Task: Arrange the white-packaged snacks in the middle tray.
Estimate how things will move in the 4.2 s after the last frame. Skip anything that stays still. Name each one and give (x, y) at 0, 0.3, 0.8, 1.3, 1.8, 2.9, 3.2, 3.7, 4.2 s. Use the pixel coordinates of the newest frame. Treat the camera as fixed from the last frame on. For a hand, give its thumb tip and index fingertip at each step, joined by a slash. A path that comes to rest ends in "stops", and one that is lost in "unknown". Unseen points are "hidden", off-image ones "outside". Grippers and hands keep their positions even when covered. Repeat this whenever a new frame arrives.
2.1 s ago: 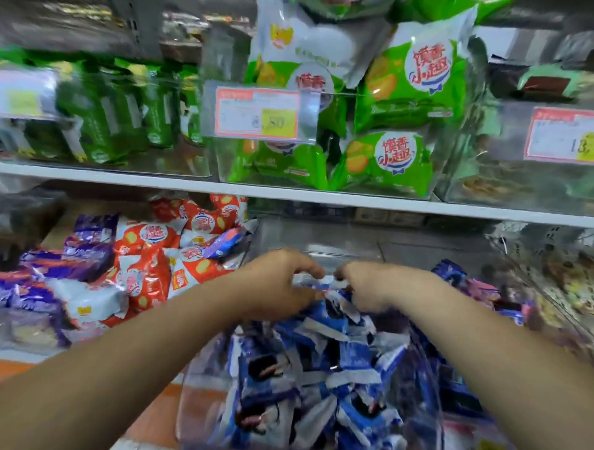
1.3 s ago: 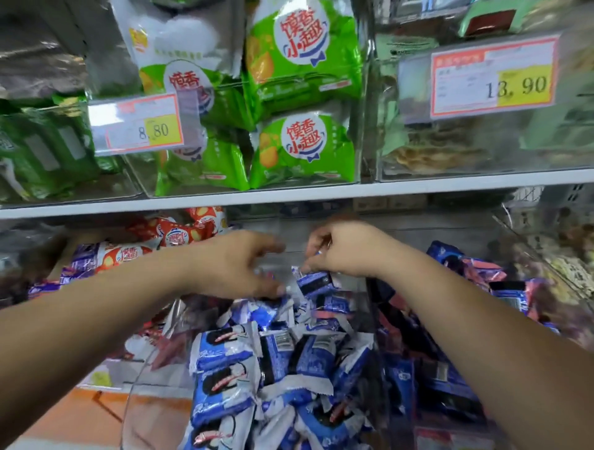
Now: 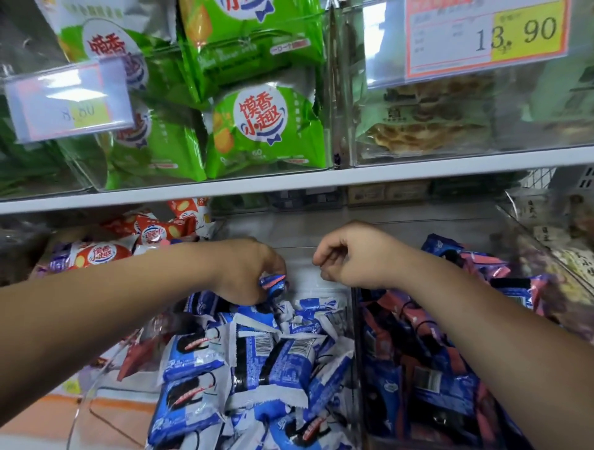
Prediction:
blue and white cookie packet: (329, 373) (329, 373) (318, 342) (312, 305) (303, 287) hidden hidden hidden hidden
blue and white cookie packet: (290, 368) (290, 368) (274, 324) (296, 338) (266, 288) hidden hidden hidden hidden
blue and white cookie packet: (311, 430) (311, 430) (311, 430) (311, 430) (311, 430) (264, 334) (246, 355) (254, 378) (270, 373)
left hand: (266, 294)/(287, 281) (321, 359)/(341, 314) (242, 306)/(238, 303) (302, 356)/(282, 331) (260, 247)/(261, 256) (266, 362)/(282, 296) (258, 378)/(274, 331) (252, 387)/(267, 341) (256, 379)/(272, 352)
right hand: (325, 271)/(314, 267) (323, 268)/(315, 264) (323, 317)/(320, 299) (315, 324)/(319, 290) (312, 268)/(322, 259) outside/(298, 397) outside/(312, 414) outside/(332, 415) outside/(306, 356)

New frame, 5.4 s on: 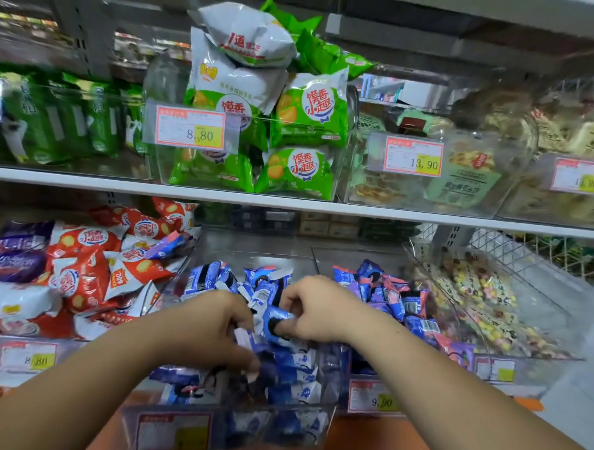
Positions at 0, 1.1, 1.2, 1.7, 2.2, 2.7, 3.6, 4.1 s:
blue and white cookie packet: (278, 325) (266, 321) (268, 322) (283, 305) (280, 303) (291, 290) (262, 274) (282, 308)
blue and white cookie packet: hidden hidden hidden (246, 382) (257, 356) (246, 306) (266, 303) (277, 325)
left hand: (259, 367)/(243, 339) (217, 399)/(239, 360) (211, 404)/(244, 365) (239, 311)/(247, 272) (247, 357)/(260, 337) (233, 303)/(253, 287) (246, 293)/(239, 286) (248, 360)/(249, 369)
right hand: (274, 328)/(290, 315) (258, 342)/(271, 314) (260, 343)/(273, 315) (271, 316)/(278, 293) (279, 308)/(279, 293) (291, 299)/(278, 278) (267, 276)/(269, 288) (272, 337)/(275, 304)

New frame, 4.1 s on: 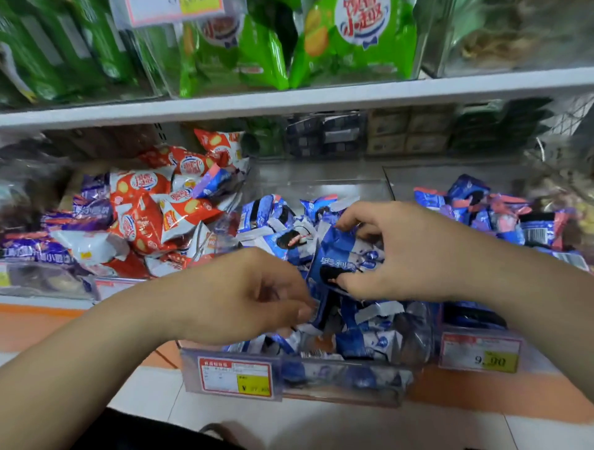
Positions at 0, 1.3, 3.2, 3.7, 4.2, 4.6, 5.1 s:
blue and white cookie packet: (345, 247) (337, 257) hidden (325, 308) hidden hidden hidden
blue and white cookie packet: (339, 269) (333, 271) (328, 330) (301, 320) (312, 323) (326, 331) (300, 334)
left hand: (306, 308)/(309, 318) (277, 296)/(285, 284) (324, 335)/(317, 296) (299, 327)/(301, 295) (310, 329)/(311, 308) (318, 336)/(320, 316) (269, 315)/(293, 305)

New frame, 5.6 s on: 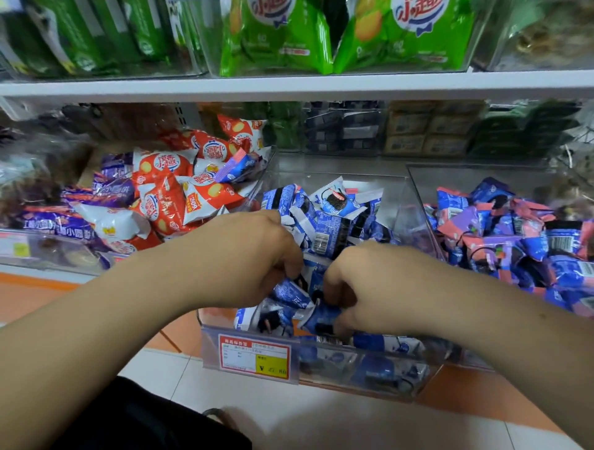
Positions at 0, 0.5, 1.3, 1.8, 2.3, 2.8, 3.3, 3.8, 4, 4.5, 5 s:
blue and white cookie packet: (291, 293) (294, 301) (293, 264) (319, 260) (337, 226) (333, 264) (321, 285) (336, 295) stops
left hand: (279, 272)/(300, 275) (285, 305)/(314, 292) (286, 268)/(297, 243) (287, 254)/(324, 242) (314, 237)/(321, 210) (285, 301)/(342, 301) (271, 254)/(303, 265) (341, 252)/(349, 223) (366, 269)/(364, 258) (344, 226)/(357, 219) (312, 274)/(323, 258)
right hand: (331, 329)/(332, 304) (346, 287)/(342, 280) (342, 306)/(315, 307) (325, 245)/(317, 234) (338, 242)/(338, 210) (355, 273)/(336, 259) (342, 302)/(330, 287) (365, 221)/(356, 217) (388, 215)/(371, 206) (371, 221)/(356, 205) (384, 283)/(317, 290)

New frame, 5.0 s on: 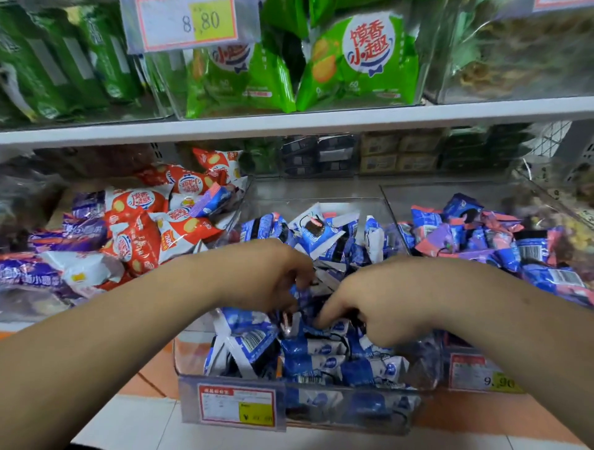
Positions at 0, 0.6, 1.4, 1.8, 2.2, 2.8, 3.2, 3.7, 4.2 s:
blue and white cookie packet: hidden (332, 260) (318, 300) (312, 301) (315, 300) (312, 310) (294, 311) (302, 306) (300, 314)
left hand: (295, 304)/(305, 286) (334, 259)/(333, 260) (313, 297)/(323, 301) (301, 313)/(298, 306) (294, 307)/(326, 281) (302, 294)/(323, 284) (268, 300)/(300, 298) (283, 299)/(314, 299) (276, 300)/(303, 309)
right hand: (366, 310)/(300, 321) (369, 218)/(349, 206) (347, 289)/(326, 279) (342, 294)/(330, 280) (352, 317)/(312, 318) (345, 306)/(336, 308) (344, 317)/(315, 311) (347, 316)/(308, 308) (337, 313)/(311, 302)

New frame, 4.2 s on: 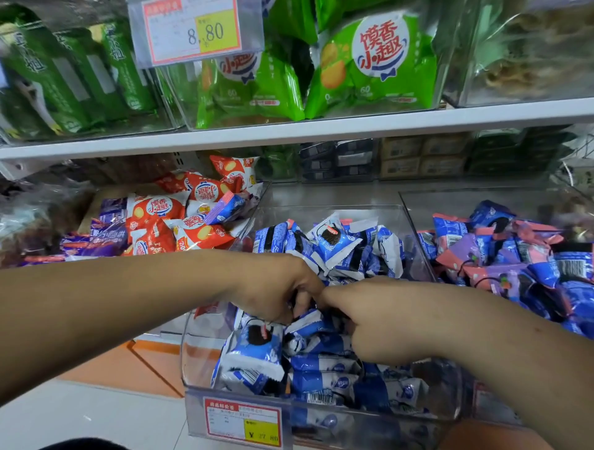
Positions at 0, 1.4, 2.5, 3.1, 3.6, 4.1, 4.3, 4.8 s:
blue and white cookie packet: hidden (287, 287) (308, 284) (331, 300) (322, 306) (333, 308) (322, 307) (334, 307)
left hand: (286, 311)/(312, 322) (276, 274)/(282, 268) (289, 274)/(306, 259) (316, 298)/(323, 290) (287, 285)/(304, 289) (285, 316)/(319, 318) (274, 277)/(303, 281) (300, 316)/(317, 310)
right hand: (348, 328)/(322, 315) (305, 330)/(324, 307) (330, 278)/(339, 266) (347, 293)/(341, 286) (355, 302)/(312, 294) (355, 306)/(313, 289) (357, 310)/(312, 284) (371, 257)/(342, 257)

